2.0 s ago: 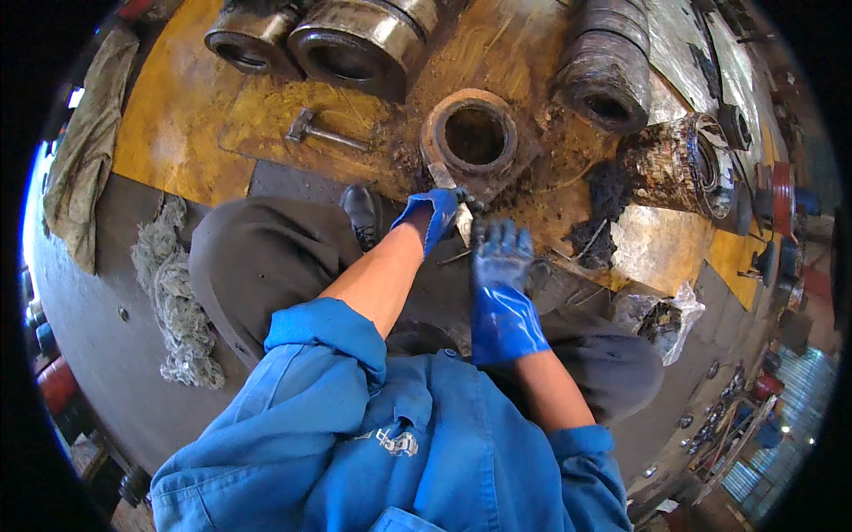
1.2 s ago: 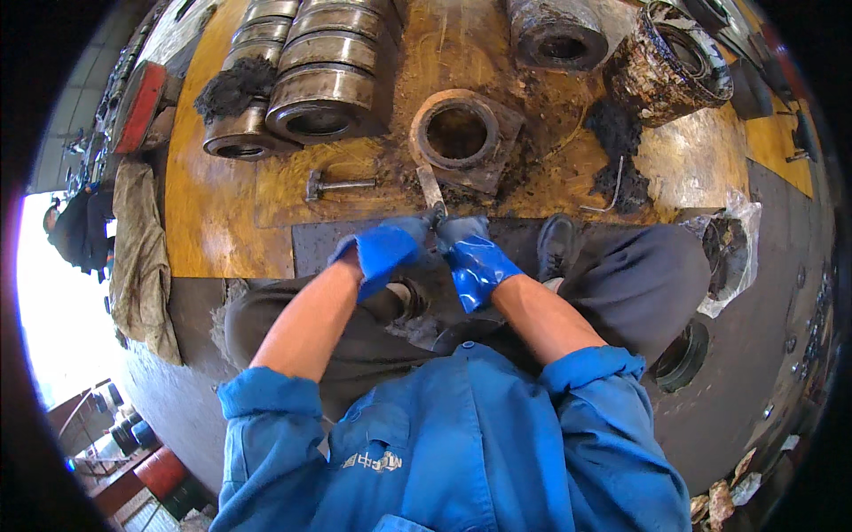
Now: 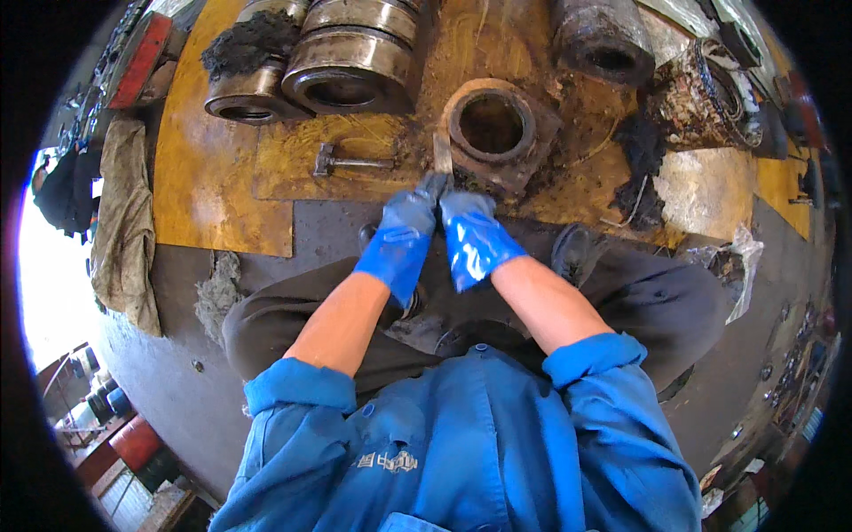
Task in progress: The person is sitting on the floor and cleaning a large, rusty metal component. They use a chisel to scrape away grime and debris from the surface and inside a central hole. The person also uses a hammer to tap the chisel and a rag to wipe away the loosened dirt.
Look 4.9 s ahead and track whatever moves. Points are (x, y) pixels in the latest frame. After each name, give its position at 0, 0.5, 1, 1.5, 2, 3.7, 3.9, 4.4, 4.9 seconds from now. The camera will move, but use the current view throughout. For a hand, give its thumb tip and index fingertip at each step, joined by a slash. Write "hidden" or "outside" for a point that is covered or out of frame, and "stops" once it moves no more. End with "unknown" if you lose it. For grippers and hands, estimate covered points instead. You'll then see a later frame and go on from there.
flat steel chisel with bolt-like crosspiece: (442, 173) (430, 151) (430, 164) (427, 123) (432, 138) (520, 199) (522, 218) (532, 182) (543, 189)
left hand: (433, 203)/(437, 183) (418, 171)/(424, 162) (414, 181)/(422, 168) (412, 147)/(414, 145) (412, 161)/(417, 149) (501, 225)/(503, 213) (506, 231)/(503, 219) (503, 212)/(500, 203) (519, 193)/(514, 183)
right hand: (443, 220)/(448, 211) (415, 211)/(427, 186) (423, 185)/(432, 177) (423, 160)/(431, 153) (422, 171)/(429, 166) (509, 248)/(509, 237) (516, 255)/(518, 243) (525, 231)/(524, 221) (537, 205)/(537, 201)

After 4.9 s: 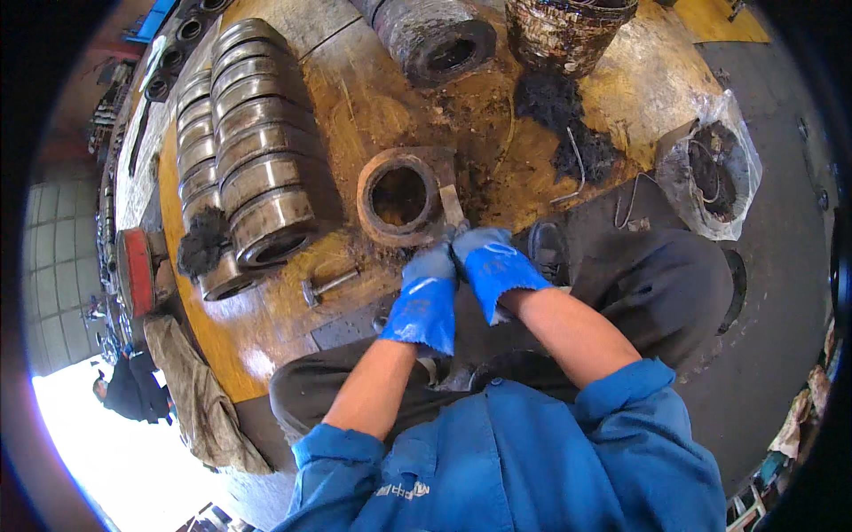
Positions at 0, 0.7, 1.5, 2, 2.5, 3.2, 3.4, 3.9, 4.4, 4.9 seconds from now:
flat steel chisel with bolt-like crosspiece: (458, 223) (453, 210) (458, 219) (429, 271) (442, 250) (478, 224) (476, 209) (470, 212) (427, 226) (429, 246)
left hand: (439, 243)/(435, 233) (449, 242)/(447, 218) (460, 259)/(452, 241) (439, 298)/(435, 292) (458, 296)/(449, 266) (466, 223)/(484, 224) (454, 218)/(485, 221) (480, 206)/(499, 192) (431, 214)/(435, 202) (427, 225)/(439, 215)
right hand: (455, 245)/(458, 238) (455, 232)/(463, 226) (459, 237)/(477, 242) (449, 301)/(455, 292) (446, 283)/(441, 278) (501, 221)/(501, 229) (510, 202)/(511, 212) (486, 209)/(486, 215) (447, 218)/(453, 225) (433, 244)/(430, 250)

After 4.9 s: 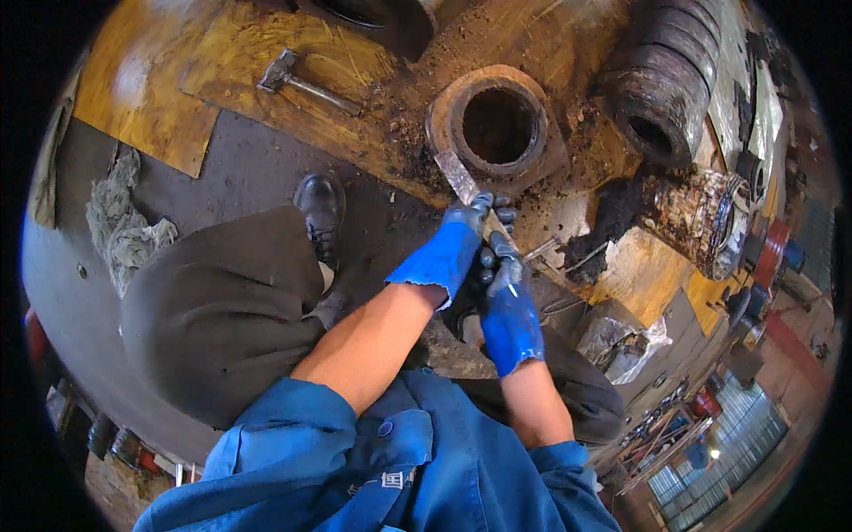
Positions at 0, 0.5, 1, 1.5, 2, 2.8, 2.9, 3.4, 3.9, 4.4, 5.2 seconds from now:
flat steel chisel with bolt-like crosspiece: (474, 201) (461, 142) (465, 171) (459, 188) (637, 246) (622, 259) (621, 257) (514, 238) (505, 223) (525, 214) (531, 233)
rusty square metal housing with round bore: (498, 129) (498, 129) (498, 129) (498, 129) (498, 129) (508, 120) (515, 119) stops
left hand: (485, 178)/(500, 185) (475, 148)/(491, 165) (453, 140)/(474, 153) (447, 140)/(443, 149) (441, 174)/(435, 173) (506, 210)/(507, 201) (523, 215)/(524, 209) (491, 141)/(488, 130) unknown
right hand: (497, 220)/(487, 219) (476, 181)/(472, 209) (472, 195)/(458, 208) (458, 234)/(463, 214) (633, 276)/(619, 271) (614, 286)/(613, 272) (608, 285)/(612, 269) (500, 266)/(504, 248) (504, 240)/(499, 241) (520, 245)/(519, 243) (526, 263)/(528, 233)

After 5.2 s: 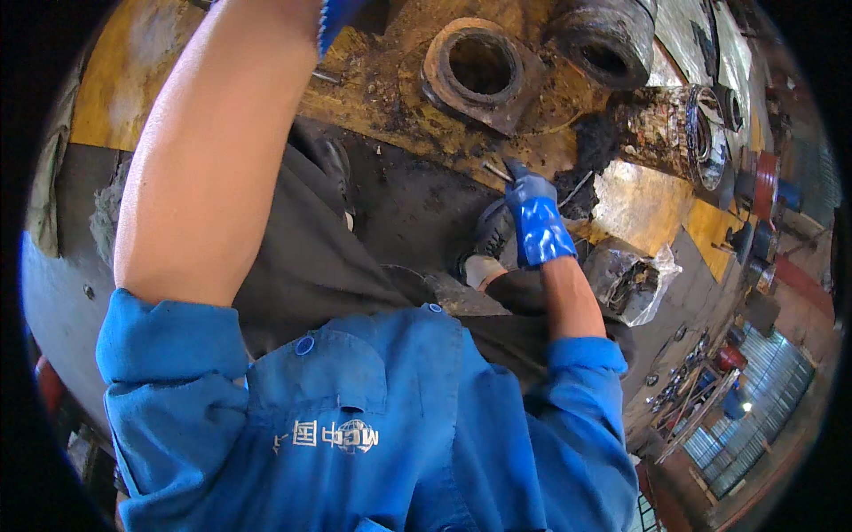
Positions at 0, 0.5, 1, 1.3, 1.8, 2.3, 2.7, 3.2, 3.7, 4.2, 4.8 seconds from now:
flat steel chisel with bolt-like crosspiece: (511, 164) (510, 154) (494, 169) (465, 150) (435, 119) (417, 85) (404, 86) (403, 72) (385, 85) (401, 76) (389, 68)
left hand: outside outside outside outside outside outside outside (358, 71)/(356, 76) (363, 82)/(370, 95) (372, 92)/(379, 104) (375, 67)/(381, 65)
right hand: (512, 191)/(509, 166) (506, 172)/(509, 150) (486, 179)/(493, 168) (473, 188)/(471, 155) (444, 156)/(439, 122) (408, 107)/(413, 98) (369, 127)/(377, 124) (388, 93)/(394, 102) (360, 113)/(361, 119) (371, 115)/(373, 124) (499, 92)/(517, 87)

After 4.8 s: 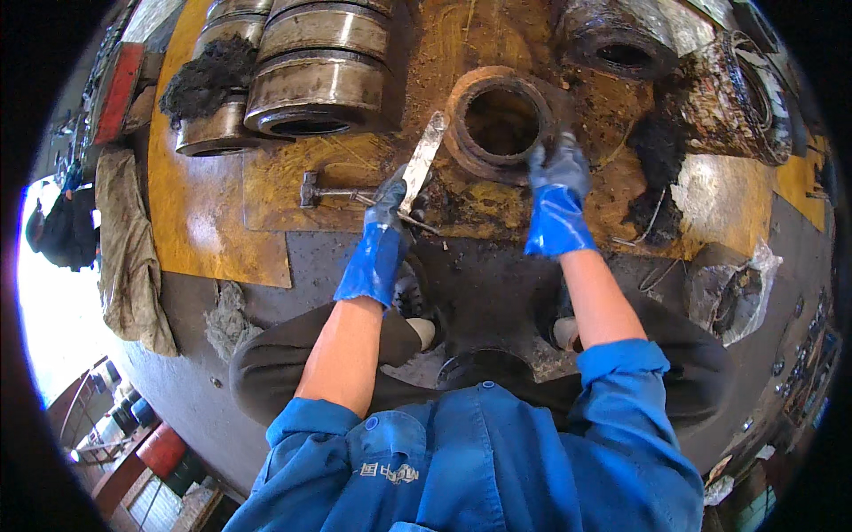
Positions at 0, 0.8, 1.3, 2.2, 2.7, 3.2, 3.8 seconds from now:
flat steel chisel with bolt-like crosspiece: (414, 174) (379, 39) (409, 86) (392, 57) (407, 90) (396, 46) (436, 13)
left hand: (399, 181)/(407, 171) (380, 46)/(376, 53) (421, 67)/(417, 73) (394, 58)/(391, 65) (403, 64)/(389, 74) (400, 40)/(394, 51) (442, 9)/(430, 20)
right hand: (533, 149)/(551, 132) (551, 152)/(569, 141) stops

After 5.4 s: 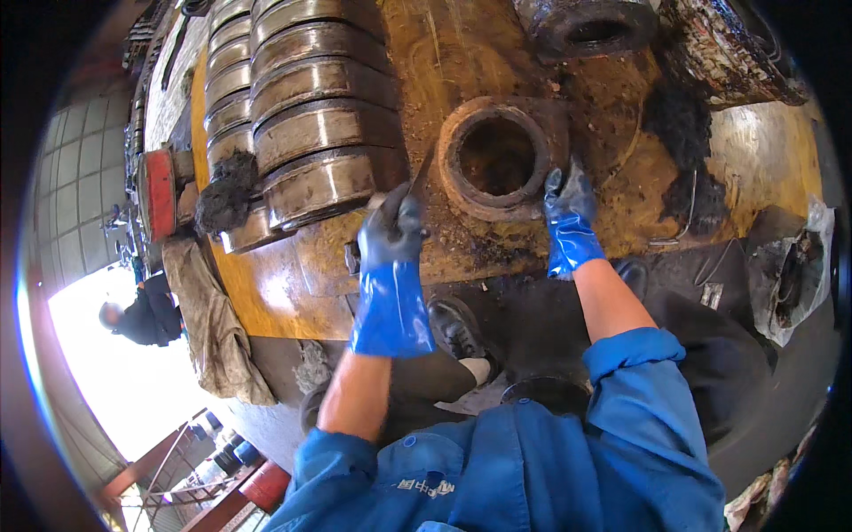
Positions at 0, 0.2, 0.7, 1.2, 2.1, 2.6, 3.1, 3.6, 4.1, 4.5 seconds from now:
flat steel chisel with bolt-like crosspiece: (418, 185) (432, 246) (425, 227) (428, 219) (413, 180) (415, 180) (406, 184) (410, 169) (423, 144) (409, 152)
left hand: (414, 200)/(413, 188) (411, 253)/(425, 251) (406, 251)/(422, 247) (414, 249)/(428, 258) (397, 209)/(410, 209) (393, 202)/(404, 201) (388, 192)/(398, 194) (390, 187)/(400, 187) (409, 165)/(424, 162) (396, 162)/(405, 160)

